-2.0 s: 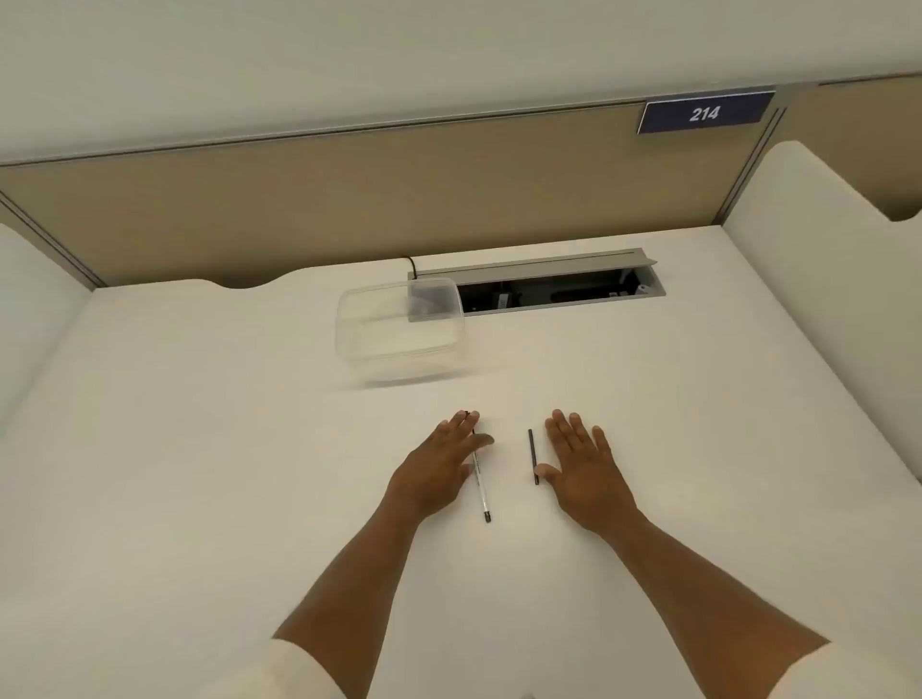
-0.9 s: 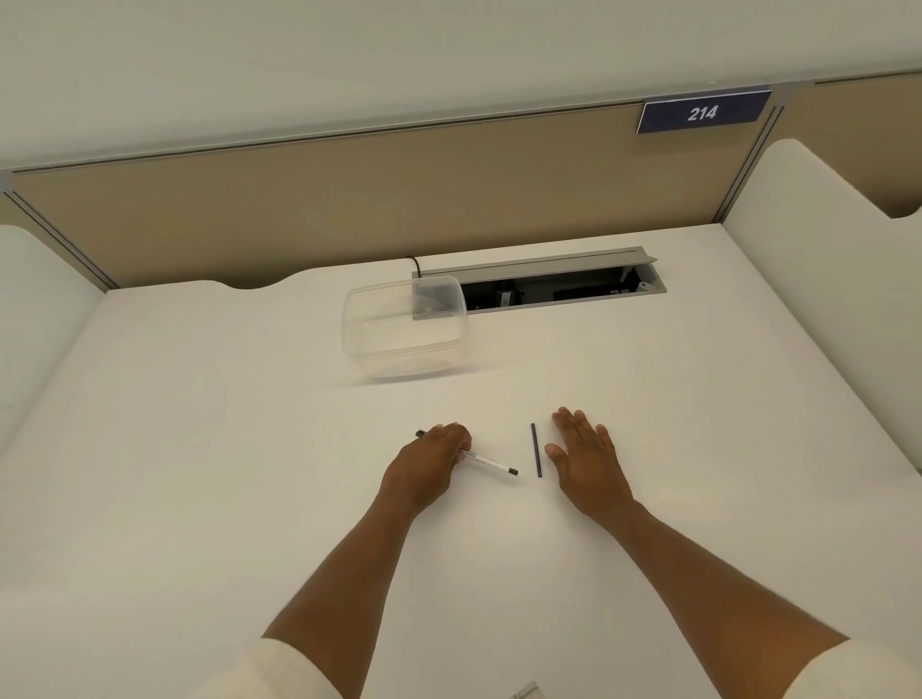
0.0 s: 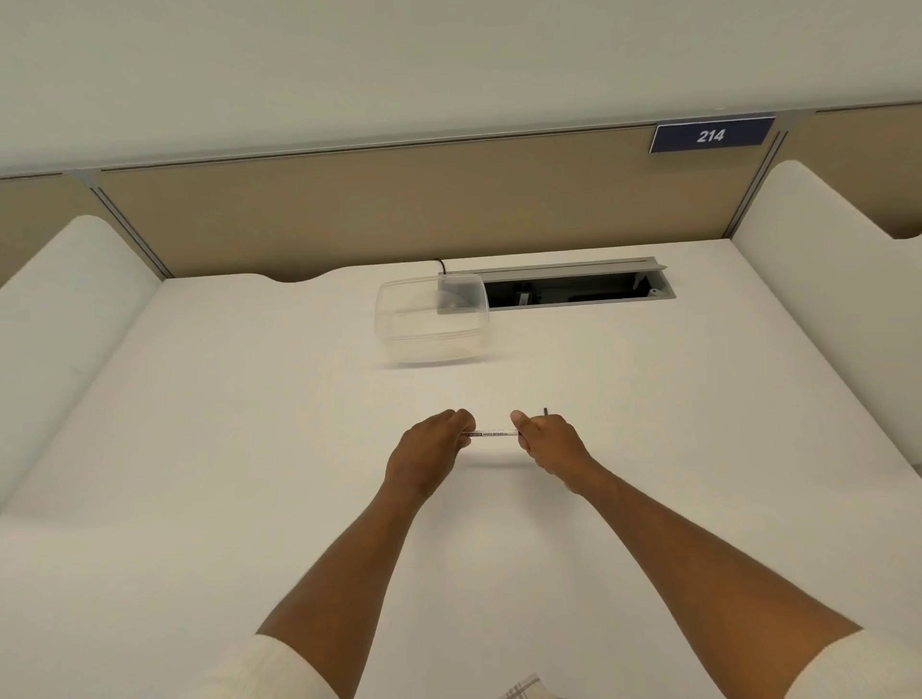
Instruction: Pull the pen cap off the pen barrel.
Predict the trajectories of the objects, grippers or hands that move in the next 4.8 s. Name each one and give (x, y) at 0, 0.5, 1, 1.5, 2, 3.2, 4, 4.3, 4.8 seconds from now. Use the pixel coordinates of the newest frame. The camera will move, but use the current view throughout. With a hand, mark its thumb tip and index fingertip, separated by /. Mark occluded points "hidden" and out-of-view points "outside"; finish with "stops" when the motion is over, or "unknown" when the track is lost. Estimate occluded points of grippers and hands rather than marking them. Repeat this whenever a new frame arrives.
left hand: (462, 438)/(464, 433) (472, 441)/(474, 442) (471, 441)/(481, 447) (476, 442)/(478, 445) (474, 436)/(480, 442) (467, 428)/(469, 433) stops
right hand: (515, 411)/(528, 447) (525, 413)/(536, 450) (534, 413)/(548, 453) (533, 424)/(542, 458) (536, 420)/(544, 452) (529, 413)/(532, 442) (522, 407)/(526, 431) (521, 421)/(525, 429) (520, 418)/(526, 425)

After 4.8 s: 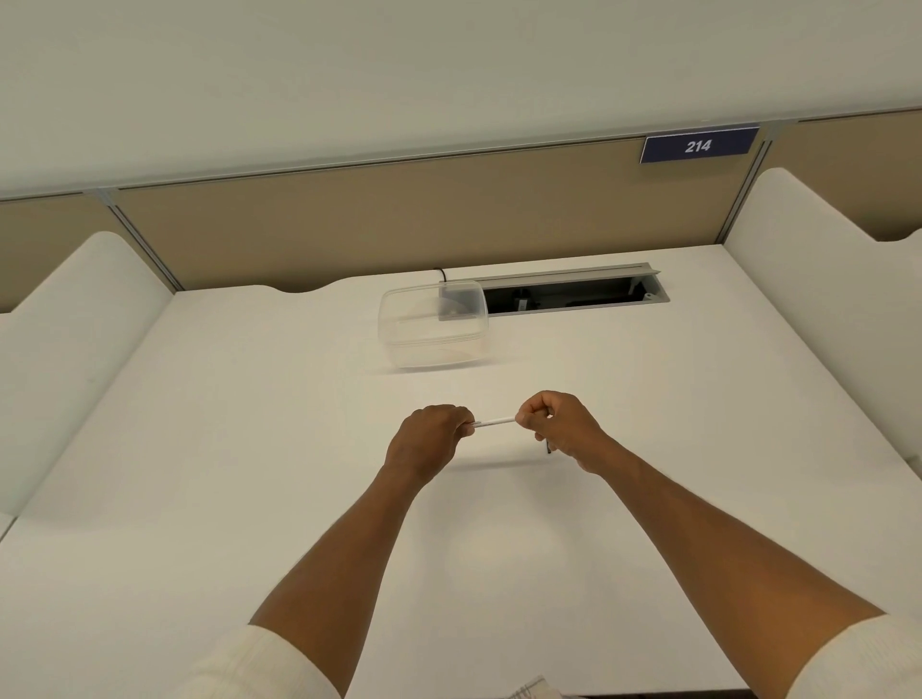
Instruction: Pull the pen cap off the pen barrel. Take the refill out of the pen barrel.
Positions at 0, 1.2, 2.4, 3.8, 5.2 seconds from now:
white pen barrel: (475, 425) (479, 424) (484, 409) (431, 378) (423, 419)
short black pen cap: hidden hidden hidden (548, 367) (510, 416)
left hand: (465, 421)/(466, 428) (467, 421)/(469, 426) (477, 407)/(476, 411) (437, 375)/(436, 385) (437, 415)/(429, 419)
right hand: (519, 415)/(524, 422) (523, 419)/(525, 430) (521, 390)/(526, 416) (550, 379)/(548, 386) (512, 425)/(521, 425)

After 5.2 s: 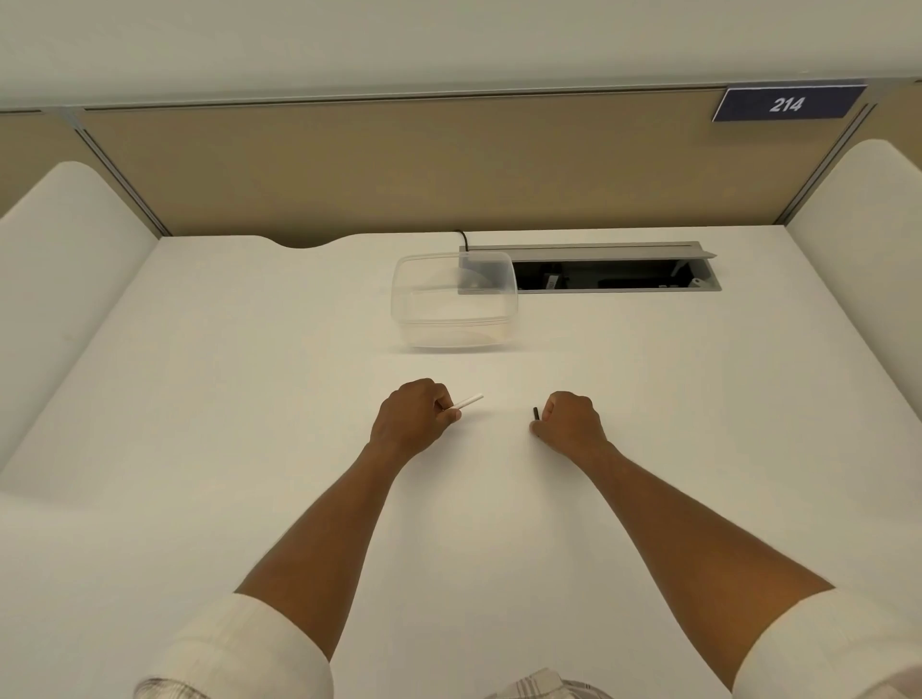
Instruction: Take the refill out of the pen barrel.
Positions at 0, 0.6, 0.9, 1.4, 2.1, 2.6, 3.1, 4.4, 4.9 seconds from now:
white pen barrel: (439, 414) (438, 414) (434, 418) (450, 420) (497, 383) (500, 373) (500, 390) (514, 388) (514, 386)
left hand: (455, 411)/(446, 414) (452, 411)/(442, 414) (450, 414)/(440, 417) (462, 422)/(457, 424) (469, 414)/(469, 371) (455, 442)/(449, 401) (454, 443)/(447, 402) (473, 439)/(475, 416) (496, 438)/(495, 432)
right hand: (538, 425)/(547, 425) (541, 432)/(548, 431) (541, 432)/(542, 429) (512, 413)/(516, 419) (508, 412)/(509, 417) (498, 415)/(497, 411) (501, 422)/(497, 418) stops

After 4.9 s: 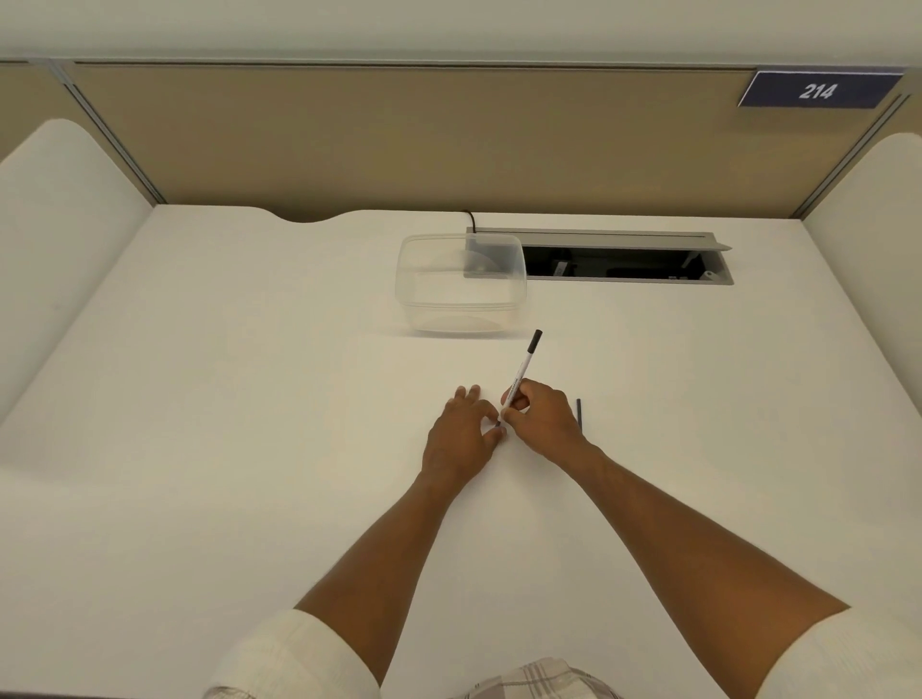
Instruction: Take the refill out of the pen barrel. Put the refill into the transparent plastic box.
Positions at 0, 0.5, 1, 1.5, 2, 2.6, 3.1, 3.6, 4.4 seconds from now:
white pen barrel: (520, 375) (522, 373) (530, 358) (533, 370) (510, 398) (502, 409) stops
thin blue refill: (500, 424) (499, 423) (496, 415) (488, 421) (481, 425) (478, 423) (484, 419) (489, 398) (459, 268)
left hand: (499, 427)/(498, 420) (498, 425)/(498, 423) (484, 434)/(483, 433) (475, 443)/(473, 442) (465, 446)/(463, 445) (463, 445)/(462, 444) (465, 435)/(461, 435) (458, 416)/(453, 382) (453, 376)/(434, 339)
right hand: (507, 414)/(503, 406) (508, 414)/(504, 406) (513, 397)/(513, 394) (519, 418)/(532, 422) (514, 447)/(517, 448) (514, 445)/(517, 439) (490, 423)/(491, 408) (504, 393)/(501, 391) (476, 268)/(473, 266)

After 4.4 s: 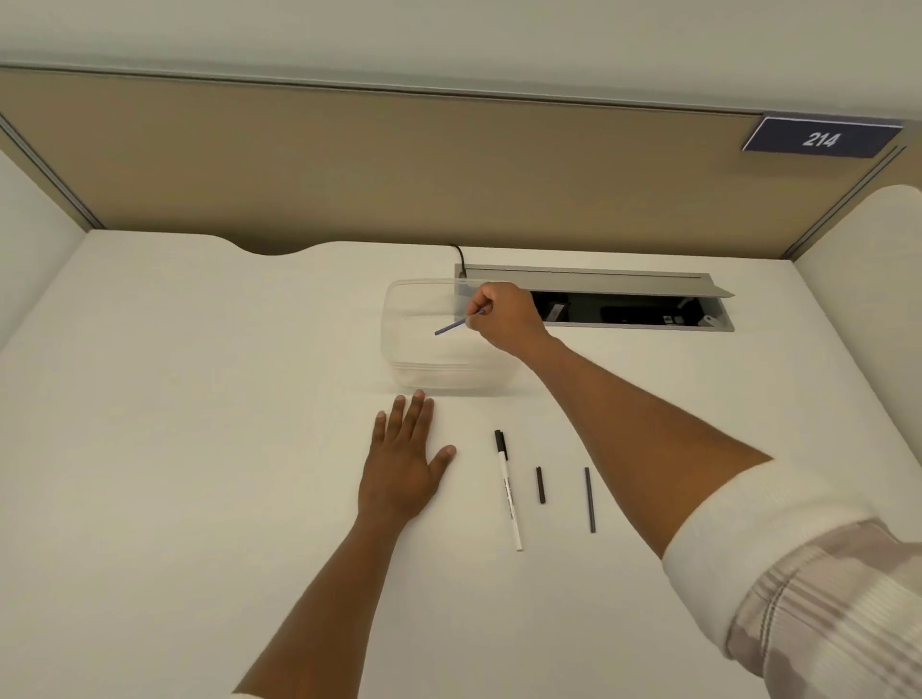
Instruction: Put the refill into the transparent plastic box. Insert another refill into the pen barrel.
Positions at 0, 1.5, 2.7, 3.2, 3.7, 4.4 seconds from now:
thin blue refill: (455, 324) (453, 343) (460, 350) stops
left hand: (448, 444)/(425, 399) (447, 442)/(425, 400) (449, 512)/(433, 461) (464, 530)/(451, 476) (484, 526)/(507, 484) (495, 520)/(506, 513)
right hand: (473, 323)/(470, 321) (474, 328)/(467, 330) (611, 472)/(597, 455) (627, 534)/(620, 506) (630, 535)/(622, 510) (616, 511)/(619, 499)

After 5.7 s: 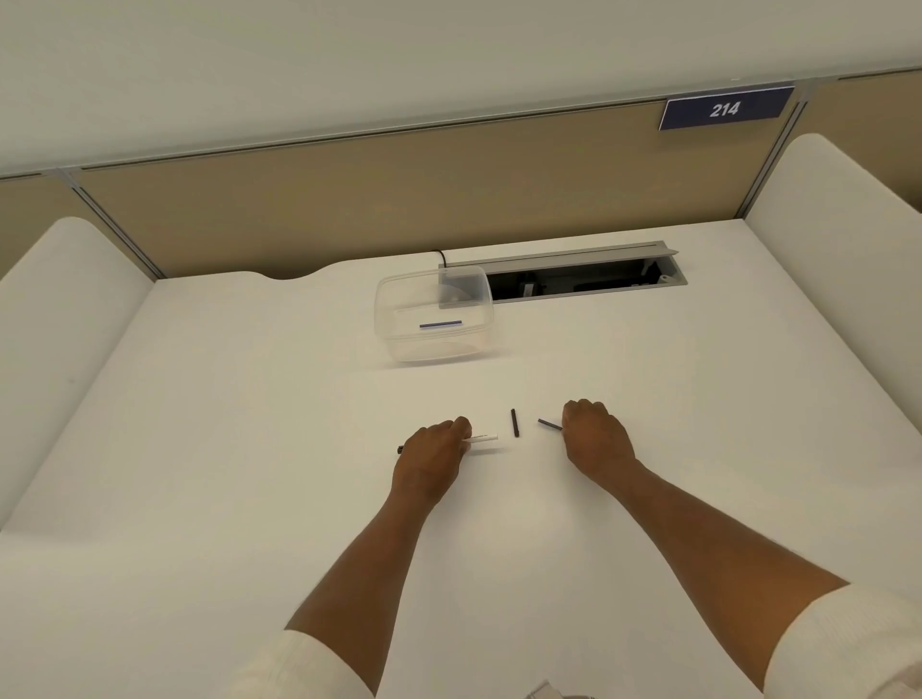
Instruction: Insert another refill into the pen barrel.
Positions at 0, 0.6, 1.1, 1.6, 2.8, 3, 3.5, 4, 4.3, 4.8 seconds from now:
white pen barrel: (448, 444) (459, 441) (464, 445) (467, 434) (446, 406) (444, 409) (442, 419) (446, 433) (453, 443) (463, 448)
thin dark blue refill: (558, 427) (534, 426) (538, 435) (525, 407) hidden hidden hidden hidden hidden hidden
left hand: (461, 439)/(460, 437) (472, 436)/(475, 432) (478, 441)/(483, 437) (478, 427)/(478, 422) (455, 402)/(452, 398) (453, 406)/(451, 401) (450, 414)/(454, 409) (456, 426)/(462, 424) (462, 438)/(470, 434) (474, 444)/(482, 439)
right hand: (580, 426)/(571, 422) (546, 427)/(533, 425) (548, 433)/(533, 436) (541, 400)/(539, 393) (513, 426)/(530, 420) (522, 428)/(529, 422) (546, 418)/(538, 420) (535, 420)/(525, 419) (539, 430)/(529, 430) (548, 434)/(539, 434)

